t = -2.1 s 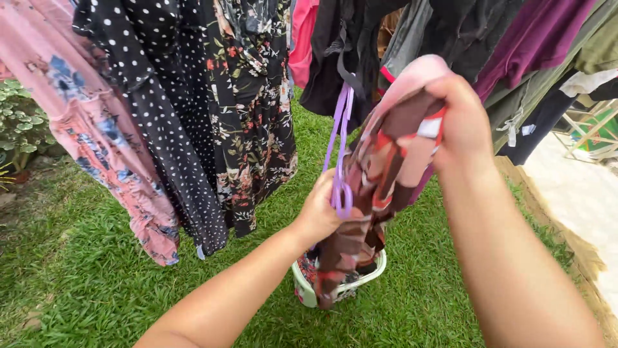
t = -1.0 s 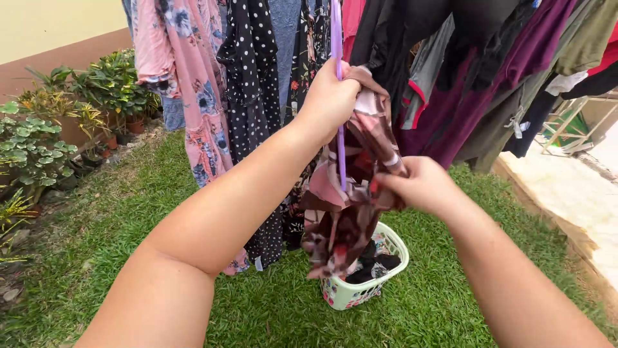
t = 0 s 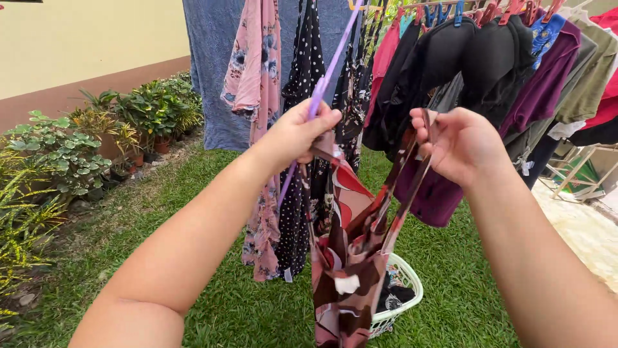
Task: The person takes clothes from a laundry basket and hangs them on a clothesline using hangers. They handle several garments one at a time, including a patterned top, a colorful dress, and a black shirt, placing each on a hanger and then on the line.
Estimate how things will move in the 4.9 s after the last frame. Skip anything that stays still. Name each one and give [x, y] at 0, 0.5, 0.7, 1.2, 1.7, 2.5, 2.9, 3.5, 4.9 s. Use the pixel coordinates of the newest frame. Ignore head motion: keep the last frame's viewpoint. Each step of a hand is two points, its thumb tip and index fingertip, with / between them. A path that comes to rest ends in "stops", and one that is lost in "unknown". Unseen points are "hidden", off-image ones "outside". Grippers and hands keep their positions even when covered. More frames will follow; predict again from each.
brown and pink patterned dress: [350, 266] [331, 270] [319, 273] [293, 276] [339, 274] [326, 228] [312, 219] [125, 150] [4, 75]
purple hanger: [317, 102] [329, 135] [314, 141] [339, 134] [397, 84] [399, 86] [350, 80] outside hidden
left hand: [340, 112]/[328, 125] [314, 160]/[312, 160] [290, 168]/[306, 161] [303, 137]/[350, 104] [285, 114]/[281, 120] [326, 34]/[309, 59] [265, 85]/[239, 71] outside outside
right hand: [431, 116]/[419, 113] [418, 146]/[407, 135] [434, 129]/[412, 107] [398, 140]/[408, 144] [453, 116]/[443, 110] [444, 109]/[436, 121] [388, 94]/[379, 100] [261, 16]/[267, 26] outside

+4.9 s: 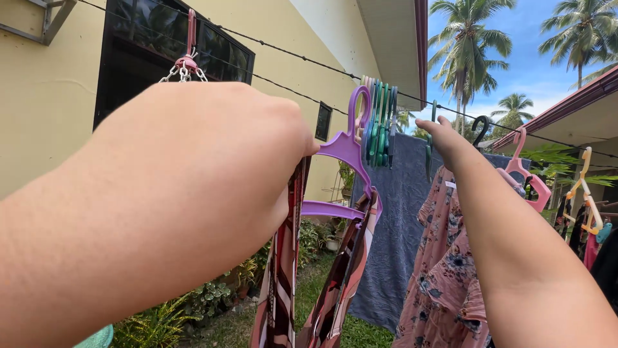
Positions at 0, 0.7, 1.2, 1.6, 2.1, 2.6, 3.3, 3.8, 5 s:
brown and pink patterned dress: [309, 280] [250, 245] [216, 261] [235, 297] [384, 291] [412, 268] [379, 286] stops
purple hanger: [343, 169] [263, 102] [214, 101] [223, 164] [441, 94] [430, 112] [419, 132] [419, 132] hidden
teal green hanger: [431, 140] [385, 126] [350, 108] [352, 103] hidden hidden hidden [319, 114] outside
bunch of colorful hangers: [380, 124] [357, 125] [326, 110] [331, 105] [327, 106] [327, 106] [313, 104] [298, 102] hidden
left hand: [251, 170]/[242, 195] [256, 120]/[261, 124] [226, 154]/[240, 156] [176, 219]/[201, 219] [420, 152]/[432, 145] [427, 144]/[429, 143] [352, 110]/[353, 112] [351, 107]/[349, 110] outside
right hand: [416, 120]/[440, 117] [369, 117]/[374, 93] [335, 101]/[360, 69] [355, 89]/[368, 77] [474, 140]/[465, 135] [502, 185]/[487, 184] [494, 214]/[474, 212] [509, 197]/[489, 198] outside

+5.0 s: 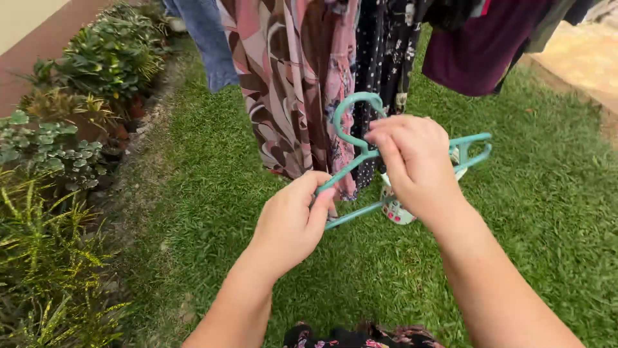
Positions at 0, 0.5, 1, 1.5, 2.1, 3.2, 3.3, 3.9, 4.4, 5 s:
teal green hanger: [386, 169] [462, 161] [456, 128] [456, 141] [457, 145] [460, 142] [459, 142] [471, 126] [471, 165] [494, 145]
colorful tie-dye dress: hidden [431, 147] [431, 147] [431, 147] [425, 158] [425, 151] [420, 152] [446, 112] [468, 104] [468, 102]
left hand: [333, 198]/[338, 194] [434, 185]/[435, 184] [459, 182]/[458, 180] [418, 195]/[419, 199] [417, 189]/[414, 187] [408, 140]/[402, 150] [406, 133]/[396, 142] [440, 84]/[433, 95] [464, 75]/[466, 73] [456, 146]/[434, 142]
right hand: [381, 141]/[369, 143] [463, 176]/[462, 173] [465, 136]/[460, 139] [467, 143]/[466, 150] [465, 148]/[462, 154] [470, 144]/[464, 150] [469, 142]/[463, 148] [475, 136]/[474, 132] [440, 137]/[442, 125] [466, 104]/[467, 115]

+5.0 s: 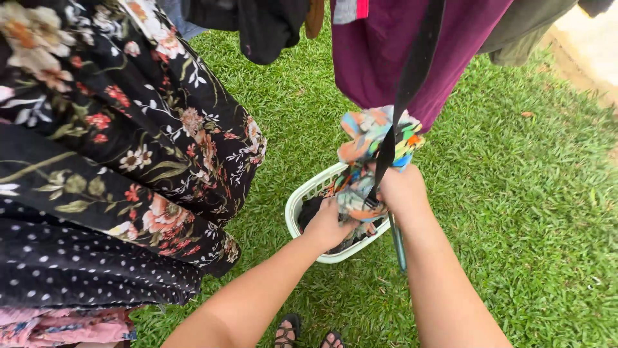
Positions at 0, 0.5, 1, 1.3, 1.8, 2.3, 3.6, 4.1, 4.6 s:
teal green hanger: [398, 242] [479, 286] outside outside hidden hidden hidden hidden hidden
colorful tie-dye dress: [375, 159] [379, 226] outside outside outside outside hidden hidden outside
left hand: [357, 220]/[338, 199] [317, 167]/[330, 163] unknown
right hand: [369, 164]/[376, 175] [437, 190]/[454, 196] [337, 331]/[343, 319] unknown

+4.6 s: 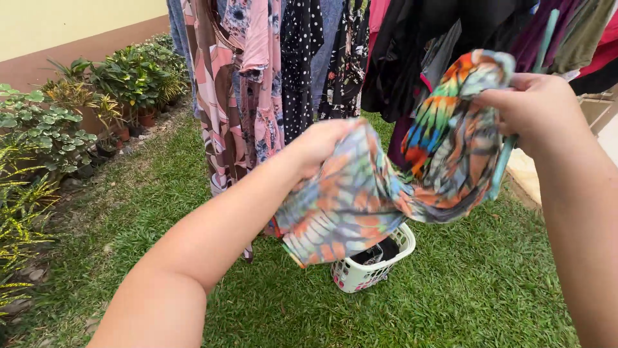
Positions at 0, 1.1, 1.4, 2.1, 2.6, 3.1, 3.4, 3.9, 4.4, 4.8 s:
teal green hanger: [517, 126] [485, 95] [468, 67] [608, 3] outside outside outside outside [453, 49] [447, 29]
colorful tie-dye dress: [396, 179] [385, 129] [360, 129] [370, 158] [374, 168] [421, 185] [400, 193] [420, 184] [353, 178] [360, 168]
left hand: [361, 125]/[367, 141] [418, 37]/outside [432, 15]/outside [411, 35]/outside [365, 55]/[391, 69] [443, 67]/[437, 117] [433, 47]/[450, 82] [347, 121]/[361, 126] [446, 21]/[454, 17] outside/[446, 17]
right hand: [483, 89]/[495, 84] [444, 62]/[440, 50] [402, 67]/[435, 40] outside outside outside outside outside outside/[412, 6] outside/[431, 7]

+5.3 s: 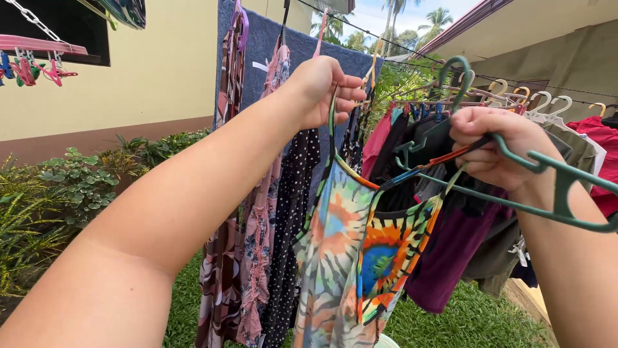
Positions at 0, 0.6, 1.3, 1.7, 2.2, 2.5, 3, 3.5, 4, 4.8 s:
teal green hanger: [492, 159] [477, 129] [422, 133] [397, 103] [396, 91] [380, 88] [308, 66] [320, 89] [353, 121] [231, 36]
colorful tie-dye dress: [357, 256] [385, 247] [358, 263] [326, 265] [312, 265] [308, 264] [313, 247] [325, 232] [309, 239] [202, 180]
left hand: [343, 86]/[361, 88] [354, 127]/[358, 128] [335, 136]/[350, 138] [322, 107]/[312, 127] [311, 92]/[299, 113] [300, 88]/[287, 112] [245, 68]/[231, 94] [247, 76]/[230, 98] [278, 101]/[248, 125] [211, 32]/[197, 18]
right hand: [464, 129]/[465, 131] [554, 112]/[558, 124] [457, 113]/[453, 114] [436, 130]/[419, 92] [392, 121]/[374, 140] [393, 144]/[354, 156] [428, 111]/[448, 130] [443, 103]/[426, 105] [403, 142]/[373, 146] [258, 48]/[241, 37]

